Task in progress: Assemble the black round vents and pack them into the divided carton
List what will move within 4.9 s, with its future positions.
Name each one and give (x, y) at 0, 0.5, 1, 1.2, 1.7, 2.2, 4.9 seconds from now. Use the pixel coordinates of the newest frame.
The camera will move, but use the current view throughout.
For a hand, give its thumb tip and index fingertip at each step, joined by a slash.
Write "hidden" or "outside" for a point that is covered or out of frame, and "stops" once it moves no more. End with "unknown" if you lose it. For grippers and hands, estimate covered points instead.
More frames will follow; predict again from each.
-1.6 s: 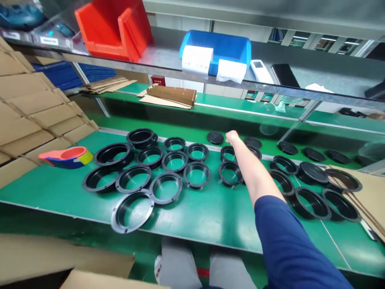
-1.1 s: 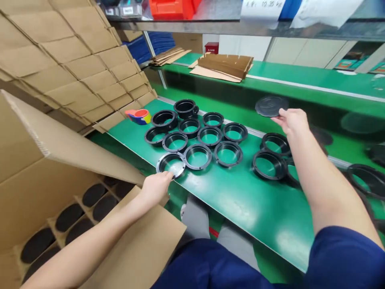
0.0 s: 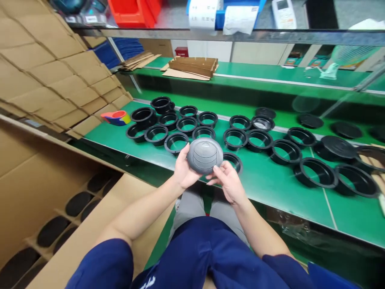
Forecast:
black round louvered vent cover: (205, 156) (205, 162) (209, 163) (207, 162) (217, 178) (226, 163) hidden
left hand: (189, 143)/(207, 146) (193, 148)/(208, 148) (196, 147)/(214, 149) (196, 149)/(213, 151) (210, 159)/(224, 160) (206, 164)/(212, 167) unknown
right hand: (216, 166)/(218, 165) (220, 157)/(209, 155) (231, 164)/(219, 152) (209, 183)/(208, 164) (209, 202)/(211, 161) (215, 175)/(220, 152) (185, 168)/(189, 168)

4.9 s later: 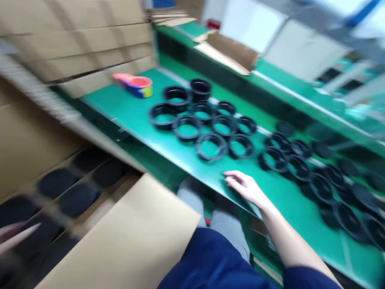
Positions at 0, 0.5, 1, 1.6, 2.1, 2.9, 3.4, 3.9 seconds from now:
black round louvered vent cover: (285, 128) (285, 128) (292, 110) (216, 169) (211, 176) (208, 174) (199, 175) (204, 142)
right hand: (230, 183)/(227, 180) (304, 125)/(304, 128) (313, 116)/(312, 118) (275, 202)/(266, 186) (271, 193)/(243, 186) (267, 199)/(247, 174) (208, 215)/(208, 169) (203, 159)/(210, 135)

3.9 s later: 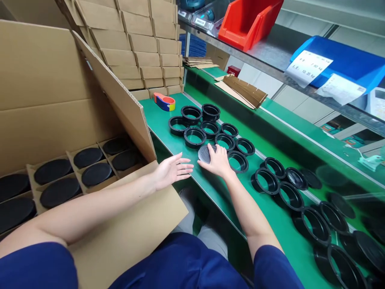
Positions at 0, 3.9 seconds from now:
black round louvered vent cover: (310, 178) (301, 148)
left hand: (183, 154)/(190, 161) (246, 168)/(248, 148)
right hand: (199, 163)/(209, 145) (302, 157)/(307, 164)

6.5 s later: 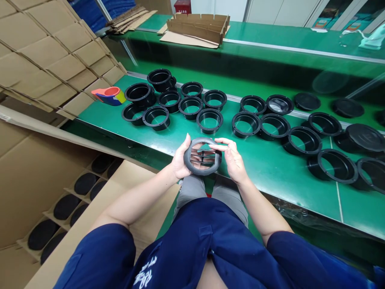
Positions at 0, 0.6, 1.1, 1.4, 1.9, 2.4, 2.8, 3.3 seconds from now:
black round louvered vent cover: (203, 157) (199, 151) (193, 147) (204, 117) (199, 136) (207, 144) (94, 196) (127, 180)
black flanged vent ring: (210, 120) (210, 120) (210, 120) (210, 120) (201, 140) (213, 147) (110, 196) (129, 181)
left hand: (189, 134)/(212, 143) (187, 134)/(206, 142) (184, 125)/(201, 131) (170, 123)/(188, 129) (168, 146)/(177, 151) (199, 163)/(186, 133) (108, 216)/(93, 169) (135, 187)/(129, 168)
right hand: (227, 150)/(211, 147) (209, 163)/(201, 149) (191, 167)/(187, 132) (198, 131)/(205, 107) (194, 132)/(199, 114) (210, 142)/(220, 130) (162, 175)/(161, 154) (192, 158)/(197, 148)

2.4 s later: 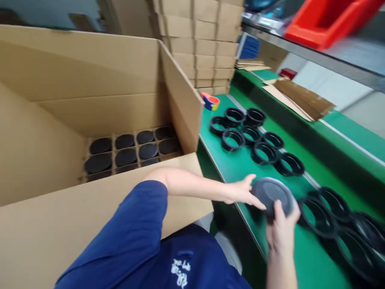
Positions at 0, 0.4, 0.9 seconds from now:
black round louvered vent cover: (272, 197) (193, 173) (171, 159)
black flanged vent ring: (272, 202) (199, 181) (172, 162)
left hand: (268, 214)/(254, 170) (189, 194)/(210, 156) (172, 169)/(178, 151)
right hand: (277, 198)/(286, 192) (232, 195)/(235, 175) (241, 193)/(245, 186)

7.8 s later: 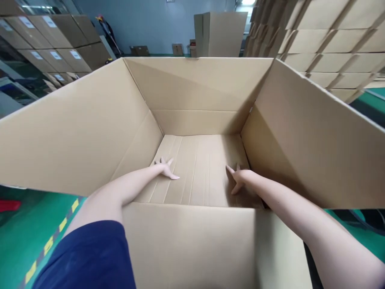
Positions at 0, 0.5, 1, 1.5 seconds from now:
left hand: (178, 181)/(169, 159) (172, 161)/(158, 153) (159, 161)/(158, 155) unknown
right hand: (232, 202)/(227, 165) (229, 202)/(225, 172) (226, 197)/(222, 172) (230, 182)/(230, 161)

